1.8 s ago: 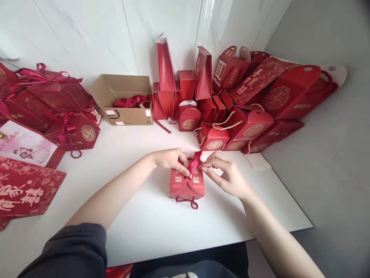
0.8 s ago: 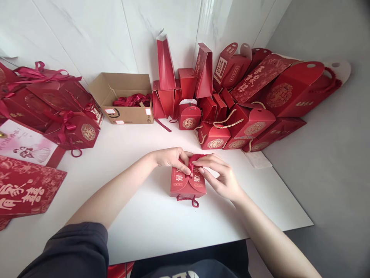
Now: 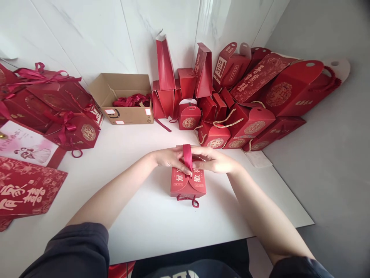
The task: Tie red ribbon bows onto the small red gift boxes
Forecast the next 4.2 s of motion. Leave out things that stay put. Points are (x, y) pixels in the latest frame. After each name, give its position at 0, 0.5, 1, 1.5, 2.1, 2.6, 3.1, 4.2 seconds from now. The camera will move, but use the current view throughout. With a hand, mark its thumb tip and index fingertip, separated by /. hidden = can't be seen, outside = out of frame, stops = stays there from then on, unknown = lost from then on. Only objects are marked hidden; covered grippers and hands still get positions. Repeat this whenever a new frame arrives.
small red gift box with cord handle: (188, 181) (187, 182) (188, 182) (190, 169) (189, 170) (192, 171) (194, 172) (194, 168)
red satin ribbon: (187, 157) (187, 157) (192, 157) (199, 144) (195, 144) (195, 145) (195, 147) (195, 151)
left hand: (189, 178)/(193, 171) (189, 177)/(189, 174) (187, 180)/(188, 175) (192, 163)/(192, 155) (194, 168)/(194, 158) (193, 165)/(193, 160) (194, 160)/(190, 161) (197, 153)/(197, 157)
right hand: (191, 166)/(181, 165) (194, 177)/(185, 174) (194, 173)/(190, 171) (197, 161)/(194, 158) (193, 157)/(192, 157) (194, 158)/(193, 157) (194, 156)/(191, 154) (202, 151)/(201, 141)

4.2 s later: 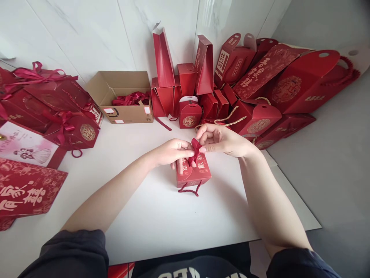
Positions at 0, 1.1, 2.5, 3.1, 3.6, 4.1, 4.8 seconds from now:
red satin ribbon: (194, 151) (187, 152) (195, 157) (193, 156) (190, 161) (202, 144) (193, 156)
left hand: (196, 154)/(196, 158) (199, 158)/(194, 163) (198, 154)/(194, 164) (197, 154)/(192, 165) (197, 155)/(190, 164) (197, 154)/(194, 165) (197, 153)/(193, 158)
right hand: (201, 152)/(201, 141) (194, 147)/(191, 151) (208, 156)/(208, 159) (202, 157)/(205, 159) (196, 193)/(191, 201) (218, 137)/(210, 123) (204, 156)/(200, 159)

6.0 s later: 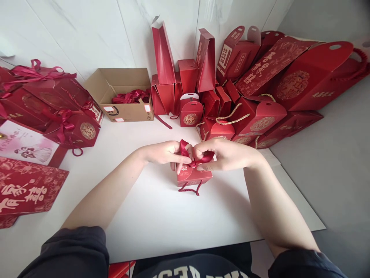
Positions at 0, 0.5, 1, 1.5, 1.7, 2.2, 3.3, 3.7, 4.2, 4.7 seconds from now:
small red gift box with cord handle: (194, 171) (189, 171) (189, 171) (193, 172) (190, 174) (188, 179) stops
red satin ribbon: (195, 161) (190, 162) (192, 163) (194, 162) (190, 162) (186, 166) (185, 170) (185, 168) (187, 165) (187, 165)
left hand: (194, 163)/(188, 164) (197, 153)/(190, 157) (193, 169)/(190, 160) (191, 160)/(193, 159) (186, 155)/(192, 155) (183, 160)/(184, 162) (182, 166)/(182, 170) stops
right hand: (202, 167)/(209, 163) (202, 184)/(211, 186) (208, 195)/(213, 190) (200, 155)/(197, 157) (198, 154)/(194, 156) (195, 162)/(190, 163) (195, 166)/(192, 165) (196, 161)/(193, 162) (197, 163)/(188, 153) (223, 142)/(214, 144)

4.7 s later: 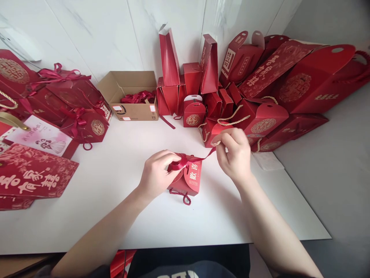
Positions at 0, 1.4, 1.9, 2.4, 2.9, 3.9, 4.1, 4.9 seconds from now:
small red gift box with cord handle: (186, 176) (185, 175) (184, 177) (180, 180) (180, 180) (178, 169) (180, 170) (183, 169)
red satin ribbon: (186, 161) (181, 173) (177, 173) (174, 176) (178, 171) (176, 162) (179, 162) (183, 163)
left hand: (179, 163)/(180, 166) (171, 191)/(177, 188) (151, 191)/(158, 191) (48, 137)/(37, 124) (166, 167)/(151, 182) (166, 158)/(154, 172) (168, 157)/(159, 169) (174, 166)/(162, 174)
right hand: (222, 141)/(213, 143) (198, 158)/(205, 163) (202, 158)/(209, 163) (196, 160)/(204, 168) (194, 161)/(203, 167) (192, 158)/(199, 165) (192, 155)/(201, 164) (194, 151)/(200, 158)

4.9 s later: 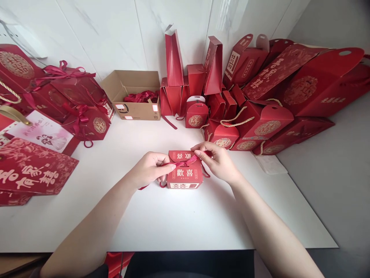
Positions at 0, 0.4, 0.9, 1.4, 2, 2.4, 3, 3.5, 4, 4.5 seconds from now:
small red gift box with cord handle: (184, 170) (184, 171) (185, 172) (182, 170) (182, 167) (183, 167) (181, 170) (181, 178) (183, 179) (180, 177)
red satin ribbon: (184, 164) (184, 164) (184, 165) (182, 162) (181, 159) (182, 160) (185, 162) (183, 171) (182, 173) (181, 170)
left hand: (176, 166)/(164, 174) (179, 161)/(169, 173) (176, 163)/(164, 173) (171, 152)/(163, 164) (170, 153)/(162, 167) (170, 155)/(161, 166) (176, 164)/(170, 175) (173, 168)/(158, 181) (171, 183)/(154, 186) (166, 172)/(153, 180)
right hand: (197, 151)/(202, 159) (193, 157)/(200, 168) (193, 159)/(205, 168) (194, 152)/(202, 162) (195, 154)/(203, 164) (196, 154)/(205, 165) (196, 155)/(201, 163) (194, 160)/(206, 168) (193, 163)/(205, 168) (195, 160)/(208, 166)

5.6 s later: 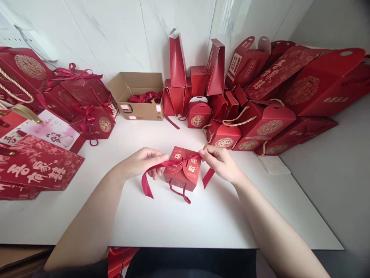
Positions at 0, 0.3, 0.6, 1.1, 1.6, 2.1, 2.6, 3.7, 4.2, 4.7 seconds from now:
left hand: (171, 158)/(160, 172) (174, 161)/(161, 170) (174, 158)/(162, 167) (174, 161)/(163, 169) (175, 162)/(164, 170) (167, 164)/(170, 167) (174, 164)/(177, 165) (174, 167)/(172, 170) (174, 166)/(173, 169) (164, 152)/(173, 168)
right hand: (200, 151)/(210, 162) (196, 154)/(208, 164) (198, 155)/(208, 165) (197, 155)/(208, 163) (197, 154)/(209, 162) (196, 154)/(208, 162) (196, 154)/(207, 162) (192, 159)/(203, 167) stops

